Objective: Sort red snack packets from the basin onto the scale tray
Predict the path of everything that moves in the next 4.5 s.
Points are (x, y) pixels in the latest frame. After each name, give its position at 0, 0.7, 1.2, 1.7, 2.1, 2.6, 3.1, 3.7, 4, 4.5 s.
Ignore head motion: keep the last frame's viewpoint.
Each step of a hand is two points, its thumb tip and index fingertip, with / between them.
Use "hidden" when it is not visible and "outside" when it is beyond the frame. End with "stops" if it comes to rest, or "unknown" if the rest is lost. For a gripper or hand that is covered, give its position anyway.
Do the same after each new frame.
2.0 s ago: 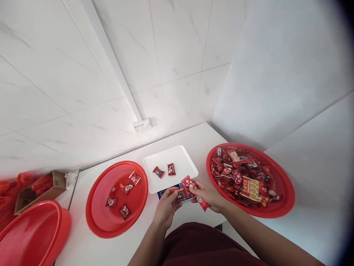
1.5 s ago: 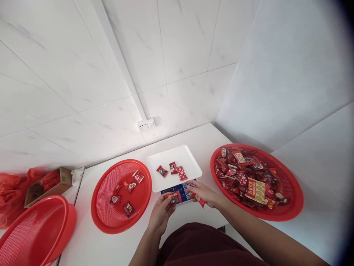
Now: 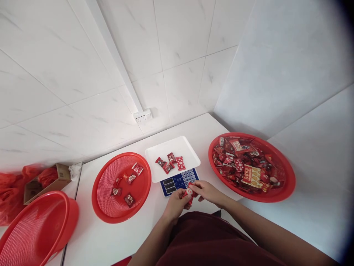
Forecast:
red packet with round emblem: (189, 195) (183, 188) (183, 188) (184, 188) (185, 189) (162, 170) (164, 164) stops
left hand: (193, 193)/(191, 197) (184, 190)/(184, 187) (182, 190)/(179, 180) (183, 190)/(179, 181) (181, 187)/(182, 188) (161, 169)/(160, 169) (171, 175)/(168, 172) (182, 180)/(179, 179) (179, 182)/(176, 181) (183, 182)/(180, 180)
right hand: (188, 185)/(190, 192) (187, 183)/(187, 189) (189, 185)/(183, 180) (189, 183)/(190, 187) (189, 185)/(190, 189) (196, 187)/(194, 186) (229, 176)/(226, 170) (227, 175)/(223, 165) (235, 164)/(231, 161) (242, 155)/(239, 160)

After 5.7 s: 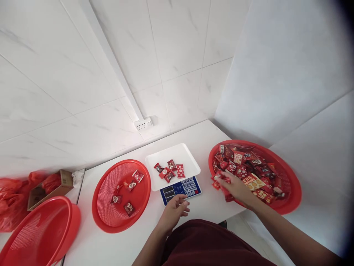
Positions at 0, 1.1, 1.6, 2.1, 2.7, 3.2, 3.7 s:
small orange-red snack packet: (217, 183) (182, 206) (179, 202) (177, 203) (193, 205) (191, 204) hidden
long red snack packet: (227, 194) (206, 219) (207, 216) (197, 200) (204, 219) (206, 212) (233, 193)
small dark red snack packet: hidden (194, 200) (195, 197) (168, 178) stops
red plastic mesh basket: (39, 234) (39, 234) (39, 234) (39, 234) (39, 234) (39, 234) (78, 219)
left hand: (188, 201)/(188, 198) (183, 200)/(183, 204) (181, 199)/(179, 201) (175, 200)/(176, 198) (194, 211)/(188, 210) (184, 201)/(184, 204) (115, 199)/(108, 198)
right hand: (217, 179)/(216, 176) (192, 196)/(193, 199) (193, 194)/(192, 195) (184, 184)/(183, 183) (185, 208)/(194, 212) (190, 197)/(196, 204) (227, 174)/(226, 174)

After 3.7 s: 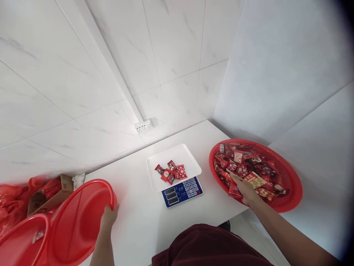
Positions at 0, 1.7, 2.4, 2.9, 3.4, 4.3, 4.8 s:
dark red snack packet: (175, 174) (175, 174) (168, 176) (138, 193) (135, 191) stops
red packet with round emblem: (166, 174) (169, 175) (176, 179) (176, 180) (150, 191) (112, 205) (112, 205)
small orange-red snack packet: hidden hidden (185, 188) (182, 191) (188, 190) (189, 182) (188, 181)
long red snack packet: (235, 192) hidden (196, 194) (193, 194) (199, 193) hidden hidden
small dark red snack packet: (171, 179) (170, 178) (167, 179) hidden hidden hidden (126, 227)
red plastic mesh basket: (81, 223) (118, 209) stops
left hand: (117, 202)/(110, 202) (171, 180)/(169, 172) (176, 177)/(173, 172) (144, 186)/(146, 185) (146, 185)/(149, 186) (143, 188)/(142, 185) (170, 170)/(174, 163)

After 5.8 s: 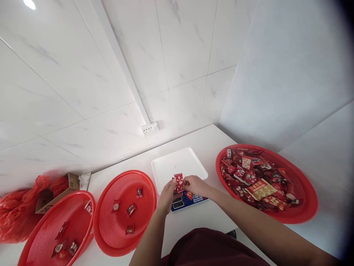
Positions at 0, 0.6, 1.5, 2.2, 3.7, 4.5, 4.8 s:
red polka-dot snack packet: (179, 183) (163, 190) (140, 202) stops
dark red snack packet: (174, 185) (157, 195) (134, 210) stops
small orange-red snack packet: (189, 195) (204, 193) (192, 184) (191, 197) hidden hidden hidden
long red snack packet: hidden (214, 202) (201, 189) (195, 184) (206, 193) hidden hidden
red and yellow biscuit packet: (261, 190) (261, 190) (261, 190) (261, 190) (213, 176) (208, 181) (208, 180)
left hand: (176, 181)/(179, 179) (146, 188)/(136, 183) (195, 184)/(195, 182) (191, 186)/(192, 185) (197, 186)/(200, 185) (201, 182)/(199, 191) (202, 182)/(199, 191)
right hand: (184, 187)/(185, 189) (199, 183)/(201, 186) (201, 176)/(196, 171) (200, 182)/(197, 179) (218, 175)/(216, 173) (210, 182)/(205, 181) (209, 180)/(205, 180)

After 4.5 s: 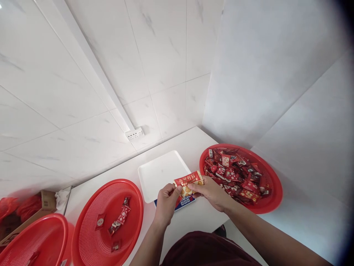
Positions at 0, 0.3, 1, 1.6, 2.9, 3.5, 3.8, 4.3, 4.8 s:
small orange-red snack packet: hidden hidden hidden hidden hidden hidden (161, 201) (155, 208) (153, 214)
long red snack packet: hidden hidden (183, 195) hidden hidden (173, 191) (169, 186) (165, 196) (164, 200)
red and yellow biscuit packet: (189, 183) (189, 183) (186, 184) (191, 192) (182, 190) (184, 186) (189, 180) (186, 181) (179, 186)
left hand: (180, 186)/(180, 195) (181, 185)/(180, 195) (176, 183)/(183, 192) (190, 195)/(192, 201) (172, 183)/(174, 192) (170, 184)/(172, 189) (164, 188)/(160, 180) (159, 195)/(156, 188) (158, 200)/(156, 193)
right hand: (187, 185)/(184, 184) (187, 183)/(185, 183) (189, 188)/(182, 181) (190, 182)/(187, 184) (188, 192)/(184, 195) (189, 185)/(183, 189) (193, 182)/(190, 180) (190, 182)/(186, 178) (179, 182)/(174, 182)

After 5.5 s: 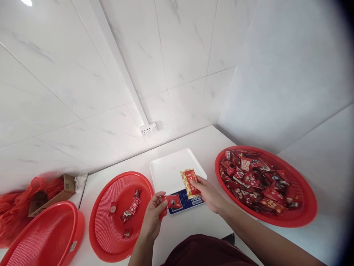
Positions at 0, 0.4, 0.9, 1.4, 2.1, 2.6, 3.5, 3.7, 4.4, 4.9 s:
small orange-red snack packet: (163, 214) (161, 216) (173, 221) (173, 218) (176, 204) (179, 203) (171, 207) hidden hidden hidden
long red snack packet: (173, 202) (172, 204) (183, 207) (182, 202) (190, 192) (196, 220) (192, 187) (195, 198) (217, 201) (219, 192)
red and yellow biscuit packet: (191, 183) (182, 174) (182, 174) (182, 174) (182, 174) (182, 174) (181, 176) (178, 191) (196, 189) (199, 185)
left hand: (167, 200)/(165, 194) (165, 202)/(164, 196) (178, 205)/(175, 196) (175, 200)/(180, 202) (176, 206)/(171, 191) (176, 203)/(174, 195) (173, 193)/(173, 190) (176, 187)/(178, 190) (189, 184)/(185, 188) (186, 180)/(186, 187)
right hand: (190, 180)/(185, 178) (185, 178)/(186, 172) (184, 200)/(184, 205) (183, 203)/(182, 204) (193, 191)/(191, 187) (186, 204)/(185, 207) (185, 178)/(184, 180) (182, 188)/(180, 193) (199, 186)/(202, 189) (203, 177)/(204, 180)

